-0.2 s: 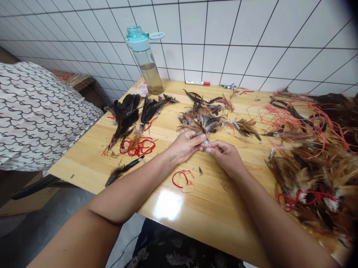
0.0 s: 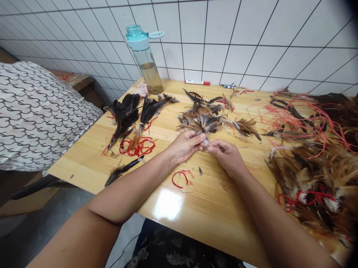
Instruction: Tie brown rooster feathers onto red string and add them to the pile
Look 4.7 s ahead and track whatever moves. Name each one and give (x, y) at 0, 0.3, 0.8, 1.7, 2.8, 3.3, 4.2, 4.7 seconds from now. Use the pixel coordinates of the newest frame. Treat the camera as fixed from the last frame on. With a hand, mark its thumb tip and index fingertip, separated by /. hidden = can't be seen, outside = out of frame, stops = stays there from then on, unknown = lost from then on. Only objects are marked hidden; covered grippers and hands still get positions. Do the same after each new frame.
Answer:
small bunch of brown rooster feathers: (204, 131) (204, 131) (204, 132) (205, 135) (219, 130) (216, 132) (212, 134) (212, 133)
left hand: (209, 136)/(205, 141) (210, 138)/(206, 142) (211, 139)/(206, 144) (213, 143)/(198, 148) (184, 146)/(186, 149) (211, 141)/(202, 140) (208, 141)/(202, 143) (198, 132)/(198, 132)
right hand: (207, 148)/(208, 149) (207, 148)/(207, 149) (207, 147)/(206, 150) (205, 149)/(205, 149) (215, 140)/(213, 146) (212, 142)/(212, 148) (209, 146)/(210, 151) (210, 145)/(209, 149)

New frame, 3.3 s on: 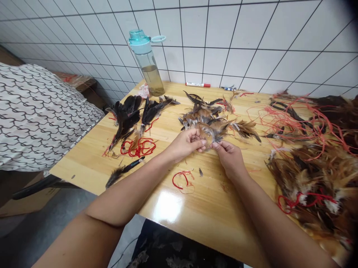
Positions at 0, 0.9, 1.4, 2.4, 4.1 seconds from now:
left hand: (211, 143)/(203, 142) (209, 143)/(202, 144) (199, 134)/(198, 133) (195, 131)/(187, 132) (188, 133)/(194, 133)

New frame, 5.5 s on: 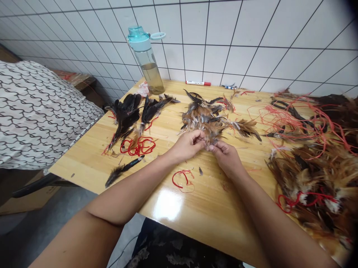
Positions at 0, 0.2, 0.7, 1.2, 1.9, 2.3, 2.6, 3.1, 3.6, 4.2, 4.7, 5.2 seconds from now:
small bunch of brown rooster feathers: (212, 135) (213, 134) (212, 135) (212, 135) (211, 140) (204, 132) (204, 132) (204, 133) (209, 139) (221, 129) (221, 129) (216, 131)
left hand: (209, 144)/(204, 144) (209, 144)/(205, 142) (210, 143)/(206, 142) (213, 144)/(206, 144) (215, 147)/(211, 148) (211, 140)/(203, 144) (210, 140)/(205, 144) (211, 142)/(202, 144) (213, 146)/(209, 149) (176, 130)/(177, 131) (174, 128)/(176, 130) (211, 140)/(204, 140)
right hand: (209, 146)/(209, 151) (211, 145)/(211, 150) (209, 146)/(209, 152) (209, 146)/(209, 153) (207, 149)/(206, 155) (207, 148)/(205, 152) (207, 148)/(205, 151) (208, 147)/(207, 149) (209, 147)/(209, 155) (218, 139)/(218, 146) (217, 139)/(217, 146) (215, 141)/(210, 147)

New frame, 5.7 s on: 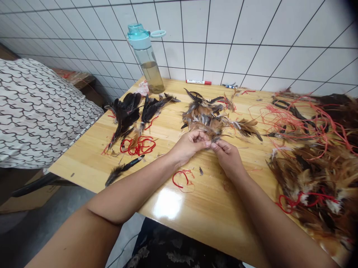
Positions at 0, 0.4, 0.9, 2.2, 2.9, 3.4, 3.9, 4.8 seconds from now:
small bunch of brown rooster feathers: (214, 132) (212, 135) (210, 136) (228, 127) (227, 126) (223, 129) (218, 131) (223, 129)
left hand: (215, 143)/(207, 142) (216, 144)/(209, 145) (211, 145)/(206, 146) (189, 131)/(193, 125) (191, 137)/(190, 138) (194, 134)/(194, 129) (205, 135)/(200, 134) (187, 124)/(187, 120)
right hand: (211, 144)/(213, 152) (209, 147)/(211, 154) (206, 149)/(206, 155) (223, 136)/(223, 143) (223, 136)/(222, 143) unknown

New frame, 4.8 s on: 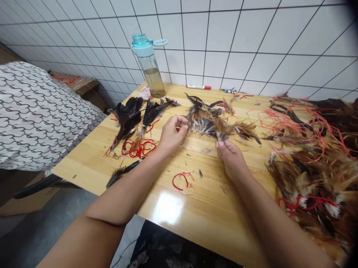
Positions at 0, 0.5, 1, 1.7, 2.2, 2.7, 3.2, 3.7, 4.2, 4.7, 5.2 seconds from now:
small bunch of brown rooster feathers: (222, 132) (225, 131) (224, 131) (223, 132) (223, 131) (218, 135) (213, 138) (221, 132) (224, 131) (223, 131) (219, 133)
left hand: (187, 128)/(187, 124) (182, 132)/(184, 134) (178, 124)/(178, 124) (172, 124)/(174, 120) (178, 124)/(179, 124) (206, 138)/(199, 137) (206, 140)/(204, 141) (190, 130)/(191, 129) (175, 127)/(180, 127) (176, 131)/(180, 133) (201, 138)/(195, 137)

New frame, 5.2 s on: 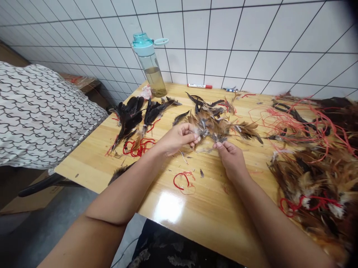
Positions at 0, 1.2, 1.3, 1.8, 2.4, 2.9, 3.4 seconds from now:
small bunch of brown rooster feathers: (220, 132) (221, 131) (221, 131) (219, 133) (218, 134) (213, 138) (220, 132)
left hand: (202, 137)/(195, 136) (178, 125)/(180, 124) (183, 128)/(184, 125) (182, 125)/(184, 124) (203, 140)/(204, 144) (207, 144)/(206, 147) (180, 124)/(185, 123)

